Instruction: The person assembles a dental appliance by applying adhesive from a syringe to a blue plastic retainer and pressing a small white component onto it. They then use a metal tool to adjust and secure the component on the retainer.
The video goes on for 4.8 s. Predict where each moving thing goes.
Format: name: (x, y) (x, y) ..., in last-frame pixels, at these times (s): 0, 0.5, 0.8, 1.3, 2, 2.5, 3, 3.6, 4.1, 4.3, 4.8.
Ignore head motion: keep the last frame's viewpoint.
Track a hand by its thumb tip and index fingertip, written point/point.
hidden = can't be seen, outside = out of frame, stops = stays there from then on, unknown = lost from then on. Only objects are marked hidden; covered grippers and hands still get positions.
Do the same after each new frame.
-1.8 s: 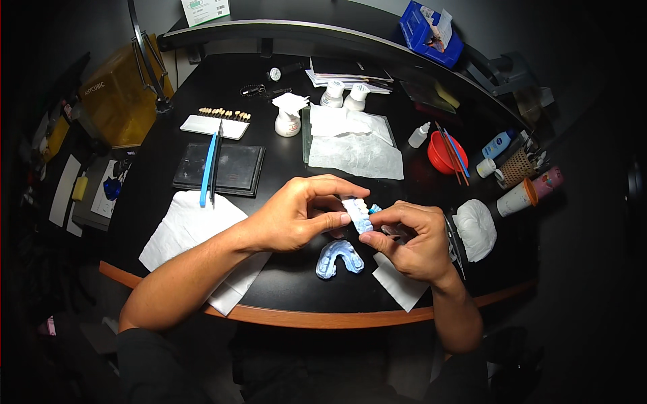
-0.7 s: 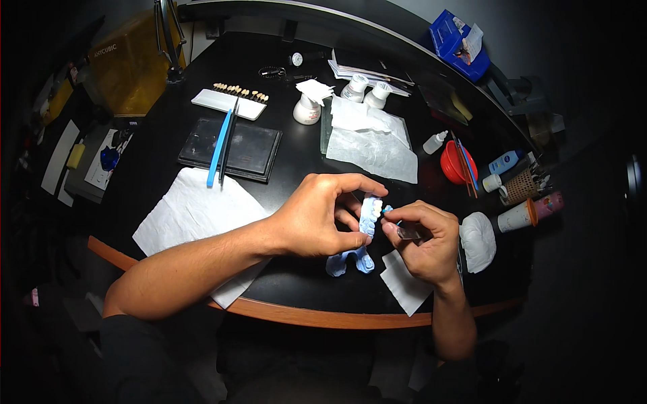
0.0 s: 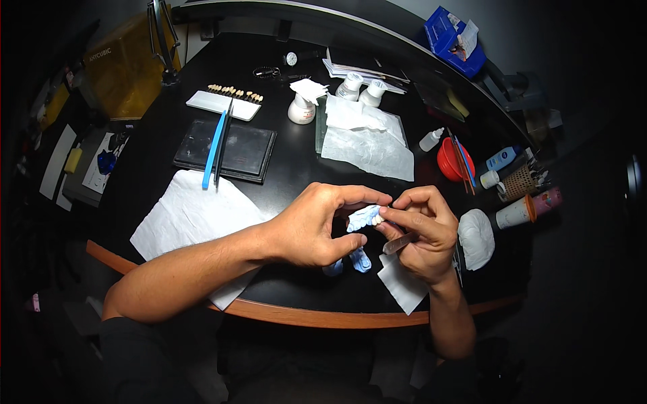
light blue partial dental model: (363, 217) (376, 211) (374, 210) (363, 196) (354, 197) (361, 198) (364, 199) (350, 192) (352, 185) (355, 188) (364, 203)
small white dental bridge: (377, 219) (390, 209) (390, 211) (371, 241) stops
metal scalpel: (398, 243) (410, 242) (410, 248) (384, 251) (431, 239) (467, 228) (245, 83) (402, 185) (420, 242) (425, 226) (409, 247)
small folded white tissue: (402, 284) (402, 284) (402, 284) (402, 284) (403, 276) (422, 246) (225, 147) (227, 154) stops
left hand: (360, 246)/(385, 201) (377, 242)/(393, 193) (376, 233)/(391, 205) (357, 222)/(369, 173) (342, 216)/(365, 175) (353, 214)/(369, 178) (359, 213)/(370, 180) (348, 204)/(356, 174) (346, 208)/(362, 161) (347, 212)/(365, 165) (356, 227)/(378, 181)
right hand: (377, 225)/(379, 209) (387, 213)/(390, 200) (385, 215)/(391, 204) (389, 246)/(379, 238) (414, 262)/(420, 250) (445, 249)/(461, 240) (234, 130)/(262, 100) (372, 144)/(382, 163) (435, 232)/(396, 217) (476, 236)/(403, 199) (377, 228)/(391, 219)

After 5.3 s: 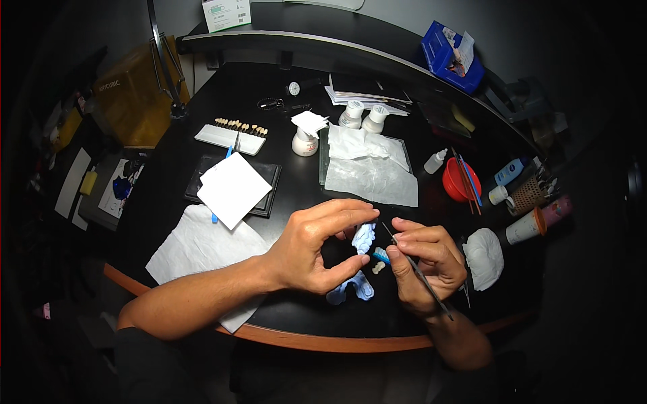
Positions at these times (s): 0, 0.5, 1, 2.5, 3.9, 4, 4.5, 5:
light blue partial dental model: (364, 237) (365, 241) (361, 240) (362, 249) stops
metal scalpel: (418, 272) (409, 292) (411, 293) stops
left hand: (358, 259)/(376, 214) (361, 264)/(376, 220) (359, 259)/(377, 221) (364, 280)/(383, 224) (359, 281)/(386, 228) stops
right hand: (384, 251)/(399, 245) (378, 263)/(389, 265) (378, 262)/(392, 270) (377, 271)/(389, 273) stops

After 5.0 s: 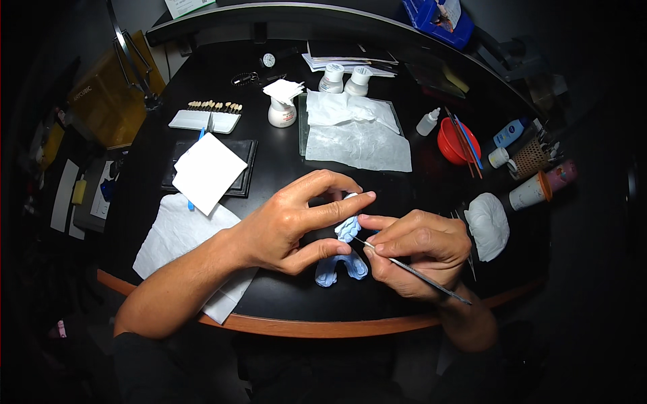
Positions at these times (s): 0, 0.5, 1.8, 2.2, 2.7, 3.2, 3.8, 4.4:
left hand: (347, 259)/(373, 200) (349, 260)/(373, 200) (355, 247)/(353, 197) (356, 246)/(354, 201) (356, 245)/(350, 201) (353, 249)/(351, 203) stops

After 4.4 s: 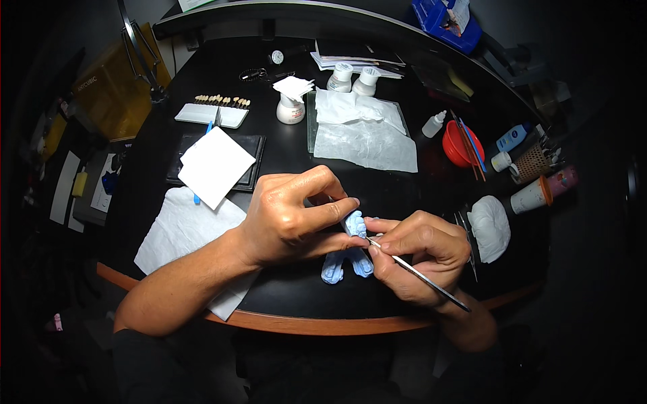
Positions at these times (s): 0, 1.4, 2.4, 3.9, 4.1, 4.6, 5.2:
metal scalpel: (416, 273) (420, 275) (419, 275) (428, 269) (434, 261) (437, 254) (433, 246)
left hand: (357, 244)/(356, 203) (360, 253)/(359, 208) (361, 248)/(358, 207) (357, 256)/(358, 213) (359, 260)/(362, 216) unknown
right hand: (372, 248)/(382, 250) (378, 254)/(388, 254) (376, 251)/(386, 251) (382, 250)/(394, 254) (385, 248)/(401, 250) (386, 249)/(402, 250) (381, 247)/(394, 246)

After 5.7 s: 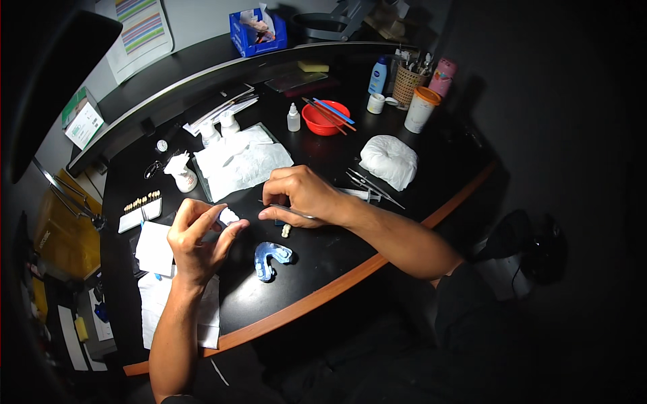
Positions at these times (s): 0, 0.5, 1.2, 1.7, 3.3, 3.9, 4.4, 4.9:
light blue partial dental model: (226, 217) (222, 216) (231, 223) (231, 226) (235, 247) stops
metal scalpel: (290, 212) (288, 213) (323, 244) stops
large white paper towel: (162, 308) (162, 308) (162, 308) (162, 308) (184, 301) (191, 302) stops
left hand: (243, 223)/(223, 206) (232, 220)/(218, 208) (249, 228)/(228, 213) (250, 241)/(222, 224) unknown
right hand: (262, 217)/(270, 204) (256, 212)/(264, 201) (328, 221)/(323, 220) (330, 220)/(324, 216) (221, 338)/(210, 306) (439, 186)/(433, 170) (483, 139)/(475, 131) (467, 138)/(473, 130)

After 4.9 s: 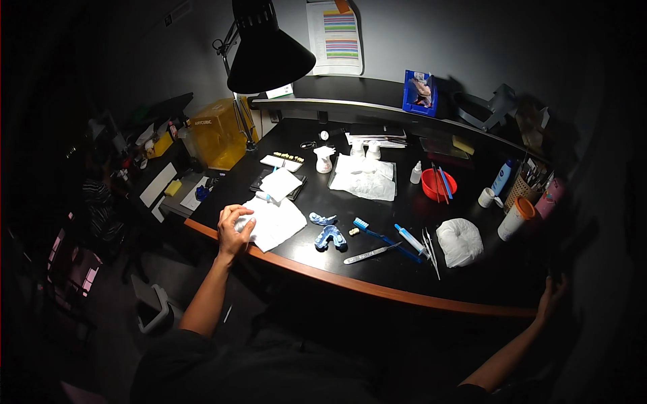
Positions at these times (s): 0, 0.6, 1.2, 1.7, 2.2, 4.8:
left hand: (252, 221)/(251, 214) (254, 221)/(252, 214) (257, 222)/(254, 215) (256, 222)/(254, 215) (257, 222)/(255, 215) (337, 203)/(327, 204)
right hand: (553, 277)/(563, 273) (552, 280)/(561, 272) (551, 283)/(558, 275) (550, 283)/(557, 277) (553, 283)/(563, 274) (392, 208)/(391, 206)

